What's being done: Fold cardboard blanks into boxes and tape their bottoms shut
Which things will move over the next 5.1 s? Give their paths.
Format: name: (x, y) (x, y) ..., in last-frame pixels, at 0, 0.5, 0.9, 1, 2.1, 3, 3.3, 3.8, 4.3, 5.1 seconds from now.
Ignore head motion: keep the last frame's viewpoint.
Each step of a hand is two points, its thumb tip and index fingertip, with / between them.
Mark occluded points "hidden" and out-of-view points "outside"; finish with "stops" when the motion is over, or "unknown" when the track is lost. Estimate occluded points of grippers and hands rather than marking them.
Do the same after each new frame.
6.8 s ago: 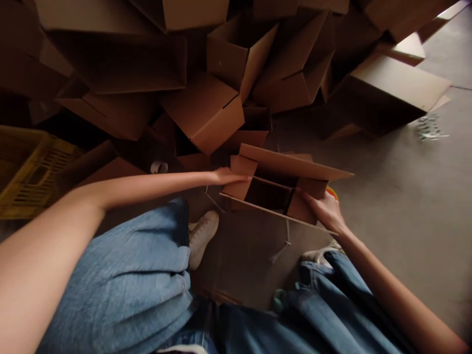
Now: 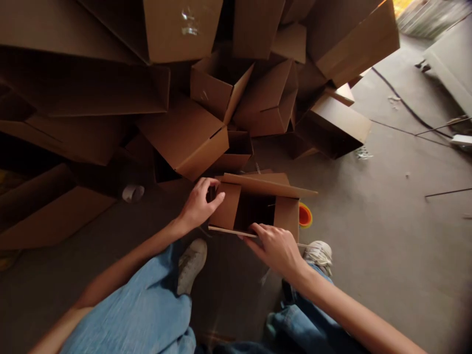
small brown cardboard box: (257, 209) (247, 203) (248, 201) (249, 202) (253, 198) (247, 201) (248, 200) (248, 201) (250, 201) (254, 203)
left hand: (222, 193)/(221, 185) (242, 234)/(229, 223) (243, 224)/(226, 218) (244, 222)/(226, 218) (250, 215)/(228, 214) (238, 194)/(229, 202) (238, 196)/(229, 203) (237, 194)/(232, 199) (238, 194)/(236, 191) (244, 200)/(241, 168)
right hand: (243, 235)/(250, 233) (237, 234)/(238, 231) (236, 226)/(242, 227) (237, 225)/(244, 227) (242, 218)/(247, 219) (232, 206)/(241, 204) (232, 207)/(240, 204) (232, 207)/(238, 202) (236, 205)/(238, 191) (243, 198)/(251, 171)

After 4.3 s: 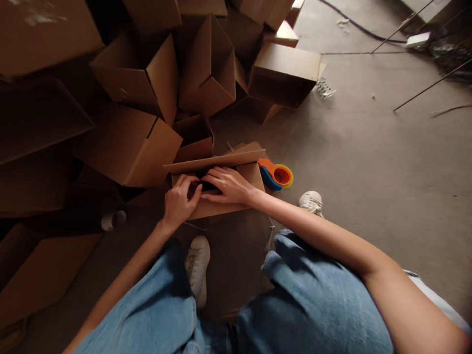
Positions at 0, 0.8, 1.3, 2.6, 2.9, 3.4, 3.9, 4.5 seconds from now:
left hand: (201, 185)/(199, 182) (207, 188)/(189, 159) (207, 188)/(190, 160) (203, 189)/(191, 171) (201, 190)/(193, 175) (198, 194)/(194, 193) (198, 198)/(198, 193) (197, 193)/(197, 194)
right hand: (201, 197)/(202, 181) (202, 188)/(200, 158) (204, 187)/(201, 160) (209, 186)/(201, 170) (210, 187)/(200, 172) (204, 195)/(194, 173) (208, 194)/(200, 175) (211, 182)/(201, 169)

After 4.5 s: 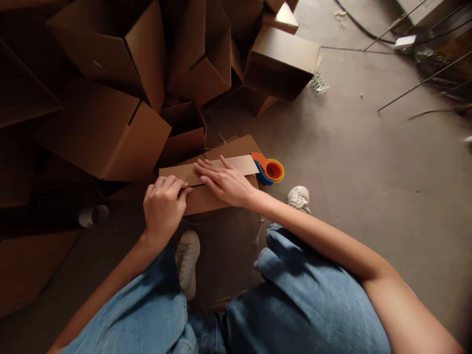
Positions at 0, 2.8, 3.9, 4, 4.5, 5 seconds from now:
left hand: (188, 188)/(188, 189) (184, 178)/(168, 164) (188, 181)/(174, 166) (189, 180)/(174, 166) (181, 175)/(167, 163) (189, 178)/(169, 165)
right hand: (203, 176)/(193, 161) (255, 163)/(248, 163) (250, 164)/(245, 164) (251, 163)/(246, 162) (253, 164)/(245, 154) (256, 164)/(247, 158)

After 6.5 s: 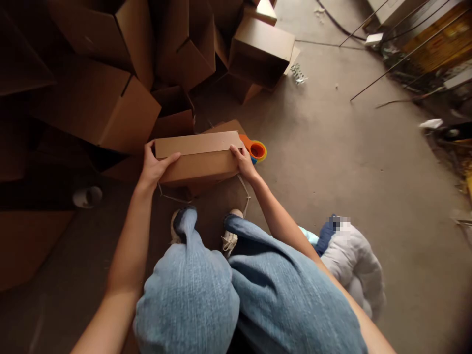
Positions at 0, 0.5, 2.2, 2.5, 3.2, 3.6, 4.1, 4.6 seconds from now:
orange and blue tape dispenser: (254, 150) (254, 150) (193, 136) (190, 140) (192, 144) (190, 145) (202, 138) (215, 137)
right hand: (232, 144)/(230, 136) (231, 143)/(233, 136) (202, 117)/(213, 131) (201, 120)/(212, 133) (204, 123)/(213, 139) (202, 123)/(210, 144) (217, 115)/(231, 135) (226, 117)/(234, 136)

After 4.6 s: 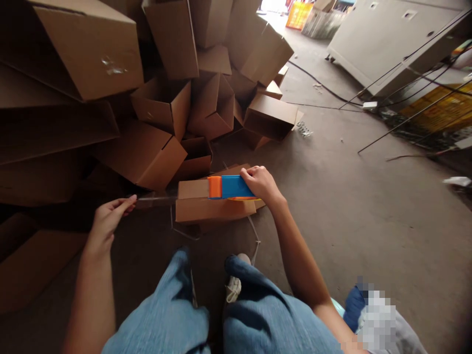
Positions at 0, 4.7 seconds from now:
orange and blue tape dispenser: (231, 187) (217, 189)
right hand: (241, 170)/(248, 186) (225, 171)/(229, 180)

